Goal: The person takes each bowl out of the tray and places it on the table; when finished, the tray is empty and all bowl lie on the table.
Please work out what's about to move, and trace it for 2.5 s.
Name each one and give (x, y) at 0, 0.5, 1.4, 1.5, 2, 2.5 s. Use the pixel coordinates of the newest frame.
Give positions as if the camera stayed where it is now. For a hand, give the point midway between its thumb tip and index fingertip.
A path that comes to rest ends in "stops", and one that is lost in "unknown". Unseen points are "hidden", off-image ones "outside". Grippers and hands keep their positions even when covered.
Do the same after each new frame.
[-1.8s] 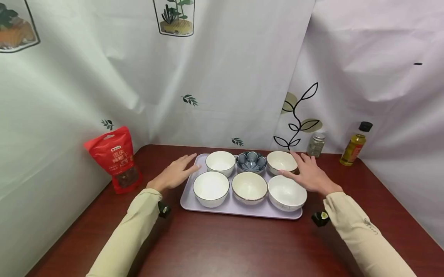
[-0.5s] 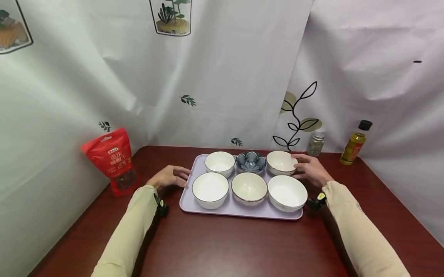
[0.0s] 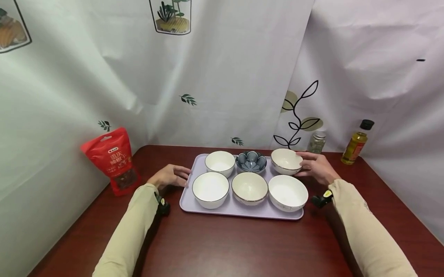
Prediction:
cream bowl with brown rim: (287, 162) (303, 159) stops
right hand: (298, 159) (315, 159) (318, 160) (318, 159) (320, 158) (300, 183)

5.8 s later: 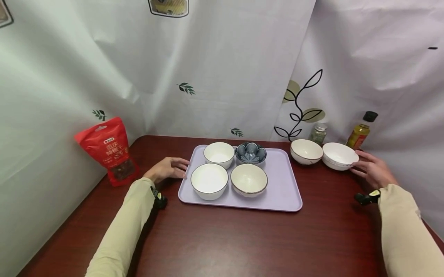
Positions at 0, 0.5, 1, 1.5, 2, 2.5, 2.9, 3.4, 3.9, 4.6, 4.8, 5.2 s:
cream bowl with brown rim: (249, 180) (249, 180) (249, 180) (249, 180) (249, 181) (252, 185) (260, 186) (293, 180) (317, 179) stops
right hand: (353, 155) (318, 153) (268, 176) (254, 178) (249, 180) (251, 184) (259, 184) (292, 179) (319, 177) (318, 174) (318, 173) (322, 168)

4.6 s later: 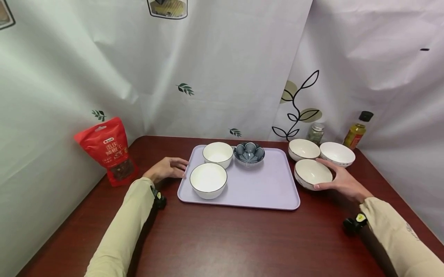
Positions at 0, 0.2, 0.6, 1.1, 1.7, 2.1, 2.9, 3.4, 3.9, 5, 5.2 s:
blue flower-shaped bowl: (249, 154) (249, 154) (249, 154) (249, 154) (249, 154) (249, 154) (248, 154) (250, 155) (262, 148) (336, 153) (346, 158)
right hand: (315, 172) (315, 172) (319, 167) (311, 155) (276, 153) (256, 152) (248, 153) (249, 154) (261, 149) (337, 153) (348, 157)

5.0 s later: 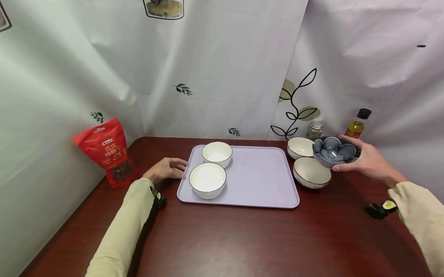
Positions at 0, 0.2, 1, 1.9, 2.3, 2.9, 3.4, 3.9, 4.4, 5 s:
blue flower-shaped bowl: (334, 152) (344, 156) (353, 175) (350, 176) stops
white bowl with dark rim: (207, 180) (207, 180) (207, 180) (207, 180) (207, 180) (207, 180) (207, 180) (207, 180) (206, 180) (220, 182)
right hand: (336, 151) (347, 155) (357, 174) (354, 176) (359, 162) (289, 151) (227, 169) (208, 178) (205, 179) (217, 181)

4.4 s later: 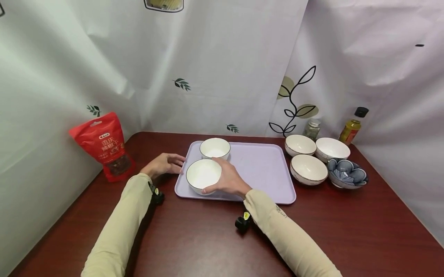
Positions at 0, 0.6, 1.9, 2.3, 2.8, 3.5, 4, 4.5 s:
white bowl with dark rim: (204, 176) (218, 178) (317, 200) (328, 202) (325, 202) (324, 201) (317, 199) (317, 199)
right hand: (203, 175) (215, 177) (318, 199) (331, 202) (328, 202) (328, 200) (320, 171) (245, 150)

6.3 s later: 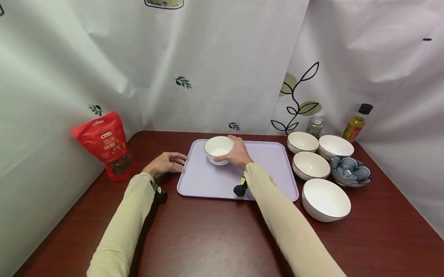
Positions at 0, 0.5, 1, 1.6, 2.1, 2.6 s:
white bowl with dark rim: (219, 149) (233, 138) (265, 133) (319, 154) (361, 174) hidden
right hand: (219, 147) (233, 137) (265, 132) (321, 151) (367, 173) unknown

